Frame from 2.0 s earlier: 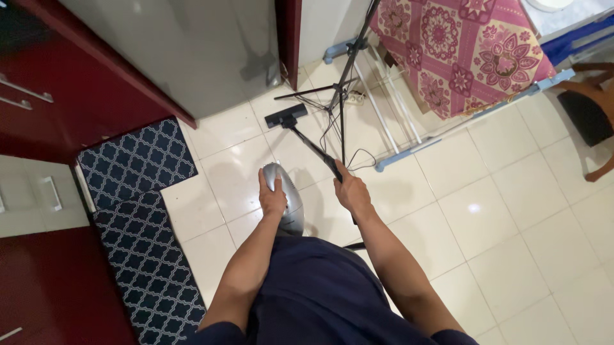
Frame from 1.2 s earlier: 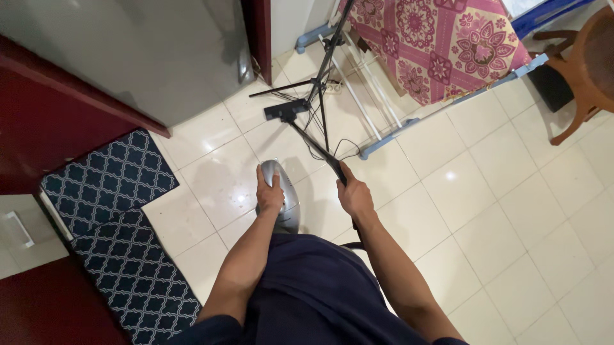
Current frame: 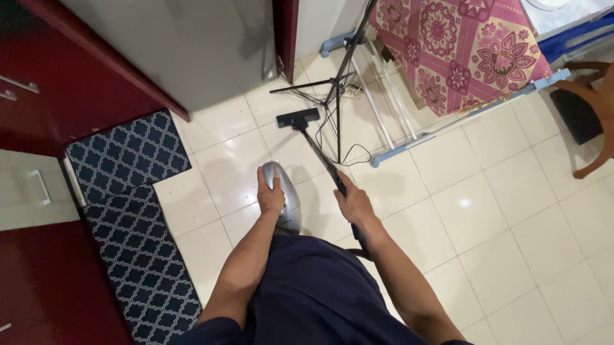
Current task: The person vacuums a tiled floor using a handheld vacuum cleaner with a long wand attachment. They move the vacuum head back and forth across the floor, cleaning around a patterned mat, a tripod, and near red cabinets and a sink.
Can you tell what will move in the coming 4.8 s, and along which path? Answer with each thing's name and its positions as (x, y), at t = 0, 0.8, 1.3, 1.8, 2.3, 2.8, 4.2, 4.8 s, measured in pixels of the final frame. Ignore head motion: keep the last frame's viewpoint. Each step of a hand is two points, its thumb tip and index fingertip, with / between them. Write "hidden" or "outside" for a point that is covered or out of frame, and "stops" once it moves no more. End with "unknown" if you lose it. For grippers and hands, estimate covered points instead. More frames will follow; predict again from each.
silver handheld vacuum cleaner body: (286, 197) (285, 215) (270, 193) (253, 176) (236, 167) (219, 167) (231, 221) (253, 272)
black vacuum wand with floor nozzle: (324, 159) (315, 159) (301, 160) (282, 138) (246, 128) (232, 111) (235, 172) (252, 230)
left hand: (279, 176)/(258, 168) (275, 196)/(253, 188) (261, 169)/(241, 163) (241, 152)/(222, 149) (223, 145)/(205, 144) (200, 146)/(182, 148) (205, 215)/(186, 224) (225, 278)/(209, 294)
right hand: (337, 192)/(340, 171) (330, 190)/(334, 170) (314, 186)/(317, 164) (295, 162)/(298, 141) (262, 155)/(266, 134) (249, 136)/(251, 116) (266, 187)/(254, 167) (295, 235)/(276, 221)

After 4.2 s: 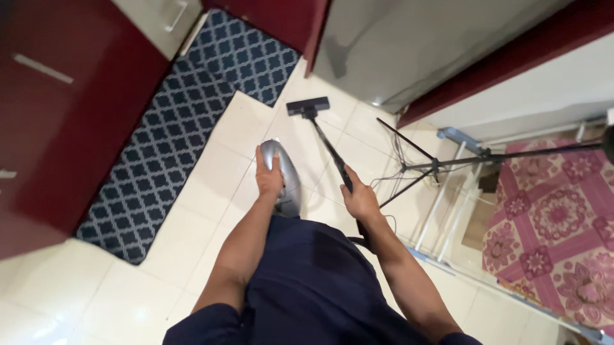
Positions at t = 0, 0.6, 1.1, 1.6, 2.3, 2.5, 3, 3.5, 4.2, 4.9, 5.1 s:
silver handheld vacuum cleaner body: (286, 178) (263, 229) (234, 267) (225, 281) (226, 334) (237, 340) outside outside outside (310, 277) (315, 271)
black vacuum wand with floor nozzle: (333, 152) (302, 203) (271, 194) (264, 248) (267, 315) (290, 342) outside outside (384, 342) (381, 262) (392, 251)
left hand: (277, 156)/(256, 147) (243, 212)/(219, 209) (208, 262)/(185, 265) (198, 272)/(176, 276) (207, 313)/(184, 310) (221, 322)/(201, 313) outside/(240, 332) outside (334, 332)/(311, 312) (309, 254)/(289, 238) (316, 251)/(296, 233)
right hand: (342, 186)/(347, 164) (326, 240)/(323, 215) (301, 217)/(288, 194) (301, 280)/(290, 252) outside/(292, 329) outside outside outside outside (385, 305)/(399, 285) (385, 282)/(403, 265)

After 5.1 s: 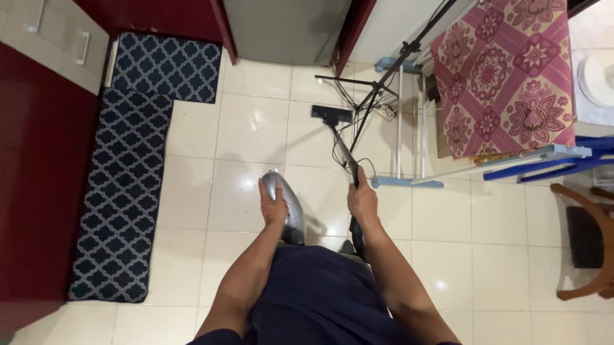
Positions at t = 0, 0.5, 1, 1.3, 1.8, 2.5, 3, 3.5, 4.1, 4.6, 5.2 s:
silver handheld vacuum cleaner body: (289, 205) (295, 204) (289, 204) (303, 190) (315, 181) (326, 174) (305, 163) (269, 129) (245, 118) (243, 116) (237, 112)
black vacuum wand with floor nozzle: (347, 155) (347, 159) (356, 142) (363, 140) (370, 130) (376, 130) (355, 106) (312, 85) (292, 55) (278, 58) (268, 47)
left hand: (281, 185)/(258, 179) (292, 192)/(267, 175) (281, 192)/(253, 181) (298, 179)/(272, 166) (310, 171)/(283, 158) (320, 166)/(295, 152) (296, 153)/(271, 141) (260, 114)/(238, 100) (236, 103)/(213, 91) (234, 102)/(212, 92) (228, 98)/(206, 87)
right hand: (352, 185)/(363, 164) (351, 188)/(362, 170) (361, 167)/(372, 149) (369, 165)/(376, 146) (379, 157)/(382, 137) (383, 153)/(383, 132) (362, 134)/(366, 112) (314, 112)/(322, 93) (294, 79)/(303, 57) (280, 83)/(290, 67) (269, 73)/(280, 57)

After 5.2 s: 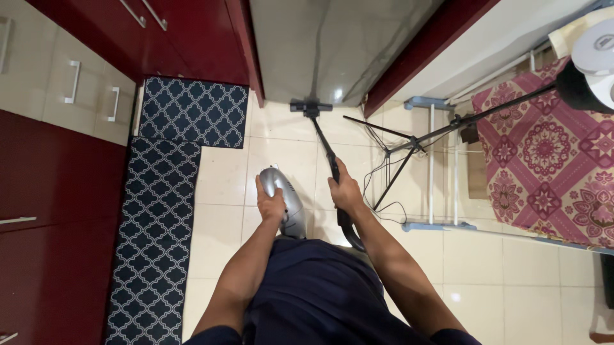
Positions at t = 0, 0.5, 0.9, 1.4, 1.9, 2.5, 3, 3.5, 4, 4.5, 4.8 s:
silver handheld vacuum cleaner body: (288, 202) (286, 202) (280, 207) (276, 214) (273, 224) (270, 232) (270, 250) (284, 284) (254, 289) (240, 293) (249, 313)
black vacuum wand with floor nozzle: (328, 149) (319, 156) (314, 149) (302, 153) (288, 177) (285, 167) (300, 215) (287, 244) (252, 231) (247, 261) (249, 261)
left hand: (280, 189)/(255, 176) (277, 191)/(252, 178) (270, 196)/(245, 183) (265, 204)/(240, 193) (262, 215)/(235, 206) (258, 224)/(230, 216) (258, 246)/(228, 243) (275, 285)/(242, 287) (244, 291)/(214, 300) (226, 295)/(199, 304) (237, 317)/(211, 333)
right hand: (330, 179)/(339, 157) (324, 190)/(331, 166) (318, 178)/(325, 156) (308, 185)/(313, 161) (302, 209)/(303, 182) (295, 191)/(299, 166) (333, 248)/(324, 221) (326, 255)/(307, 235) (295, 235)/(269, 220) (299, 267)/(272, 248) (292, 262)/(266, 247)

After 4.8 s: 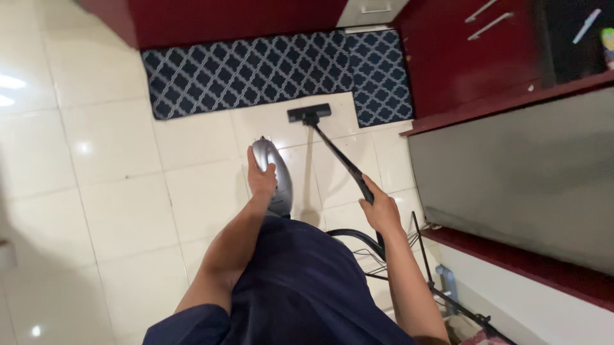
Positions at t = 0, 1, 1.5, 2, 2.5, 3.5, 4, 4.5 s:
silver handheld vacuum cleaner body: (276, 176) (263, 277) (223, 292) (176, 290) (142, 288) (116, 306) (109, 342) outside
black vacuum wand with floor nozzle: (347, 163) (324, 223) (291, 236) (222, 243) (170, 257) (125, 272) (98, 328) outside
left hand: (272, 167)/(249, 147) (258, 278)/(229, 264) (215, 289)/(182, 281) (165, 284)/(135, 271) (128, 283)/(98, 272) (98, 302)/(69, 296) (92, 344)/outside outside
right hand: (361, 202)/(365, 174) (338, 258)/(340, 229) (310, 274)/(311, 244) (245, 279)/(243, 250) (188, 300)/(194, 265) (159, 316)/(158, 282) outside/(138, 325) outside

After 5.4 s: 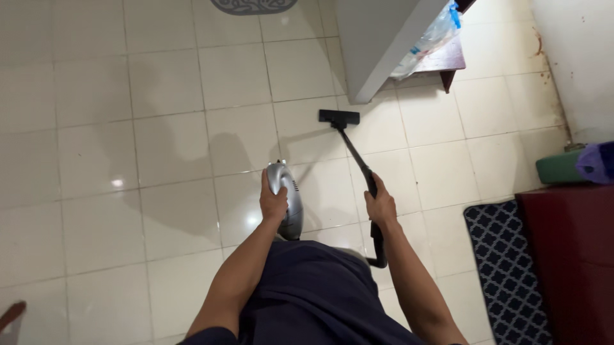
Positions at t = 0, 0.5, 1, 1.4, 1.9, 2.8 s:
silver handheld vacuum cleaner body: (289, 199) (240, 177) (213, 114) (223, 55) (217, 30) outside
black vacuum wand with floor nozzle: (361, 163) (331, 125) (307, 72) (301, 51) (261, 24) (263, 3)
left hand: (284, 189)/(263, 169) (231, 171)/(205, 160) (208, 107)/(181, 91) (223, 50)/(210, 24) (221, 24)/outside outside
right hand: (367, 193)/(376, 174) (332, 152)/(345, 135) (306, 96)/(321, 82) (295, 72)/(314, 62) (234, 47)/(259, 46) (243, 11)/(269, 20)

